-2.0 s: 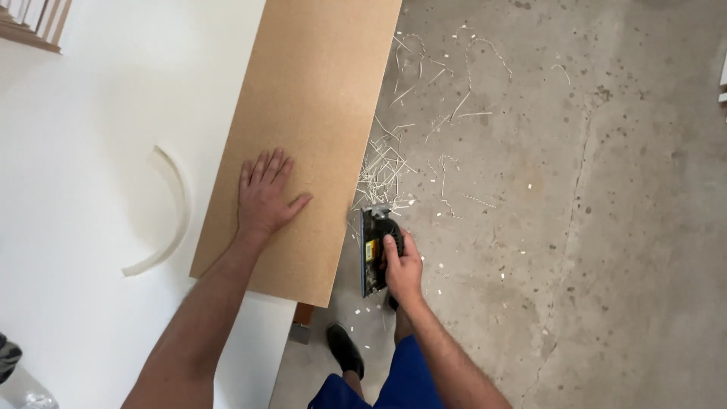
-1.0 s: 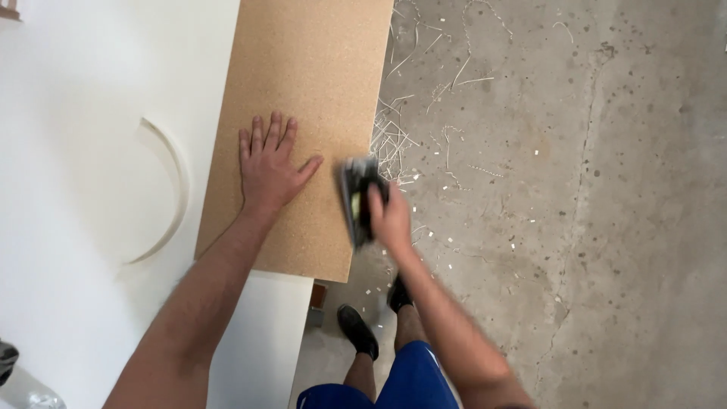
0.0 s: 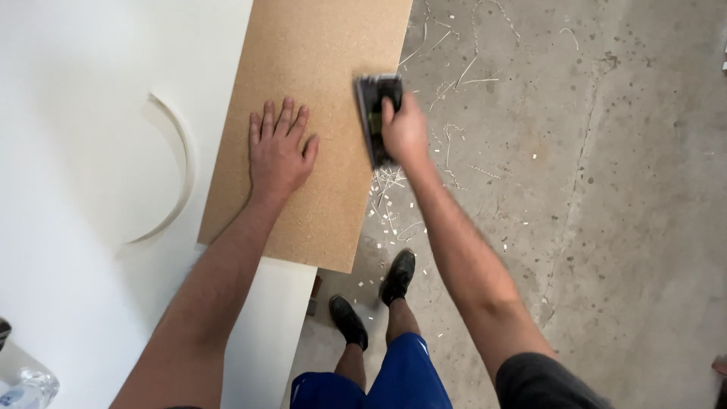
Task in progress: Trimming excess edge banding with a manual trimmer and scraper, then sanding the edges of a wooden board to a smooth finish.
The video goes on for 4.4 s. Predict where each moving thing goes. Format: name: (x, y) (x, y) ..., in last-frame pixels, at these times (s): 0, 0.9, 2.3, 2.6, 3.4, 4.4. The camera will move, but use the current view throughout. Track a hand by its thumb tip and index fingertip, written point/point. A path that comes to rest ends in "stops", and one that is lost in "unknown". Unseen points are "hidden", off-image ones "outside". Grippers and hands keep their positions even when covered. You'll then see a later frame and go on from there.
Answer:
black hand sander: (381, 120) (376, 116) (408, 32) (372, 185) outside outside
left hand: (316, 137)/(305, 109) (301, 130)/(298, 112) (311, 146)/(298, 108) (312, 146)/(298, 107) (306, 140)/(297, 106) outside
right hand: (385, 100)/(395, 107) (372, 91)/(385, 97) (422, 13)/(419, 27) (381, 166)/(385, 174) outside outside

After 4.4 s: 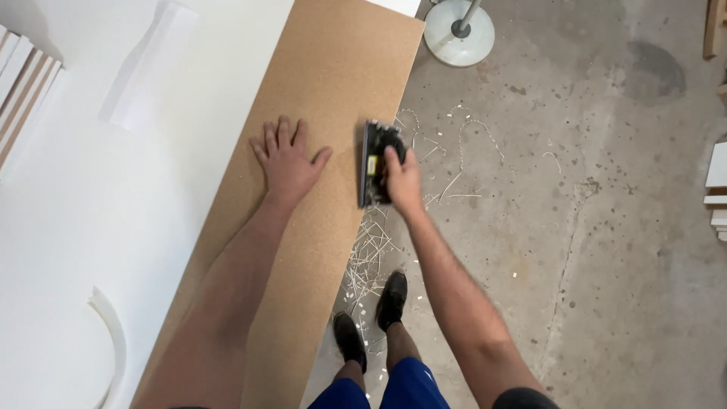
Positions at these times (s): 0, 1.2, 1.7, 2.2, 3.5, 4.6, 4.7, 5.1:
black hand sander: (381, 164) (350, 248) (340, 264) (368, 199) (388, 144) (424, 53) (411, 84) (404, 97)
left hand: (328, 150)/(301, 123) (322, 149)/(305, 123) (323, 149)/(308, 126) (333, 159)/(308, 123) (336, 172)/(312, 134) (324, 179)/(304, 141) stops
right hand: (388, 149)/(389, 158) (351, 246)/(357, 241) (331, 258)/(343, 255) (376, 190)/(378, 199) (383, 134)/(391, 140) (434, 36)/(428, 49) (424, 66)/(419, 77) (416, 82)/(410, 92)

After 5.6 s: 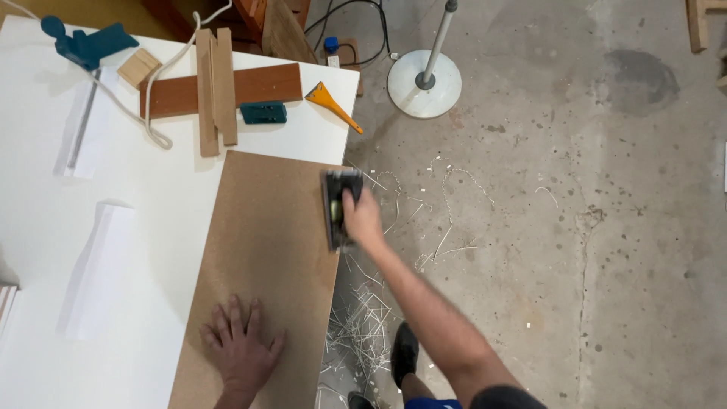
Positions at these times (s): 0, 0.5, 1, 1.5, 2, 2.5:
black hand sander: (343, 208) (348, 184) (343, 198) (342, 242) outside outside
left hand: (283, 334)/(255, 302) (282, 332)/(255, 301) (269, 322)/(257, 295) (251, 326)/(250, 308) outside outside
right hand: (348, 192)/(352, 196) (338, 164)/(347, 177) (332, 179)/(344, 184) (329, 223)/(341, 227) outside outside

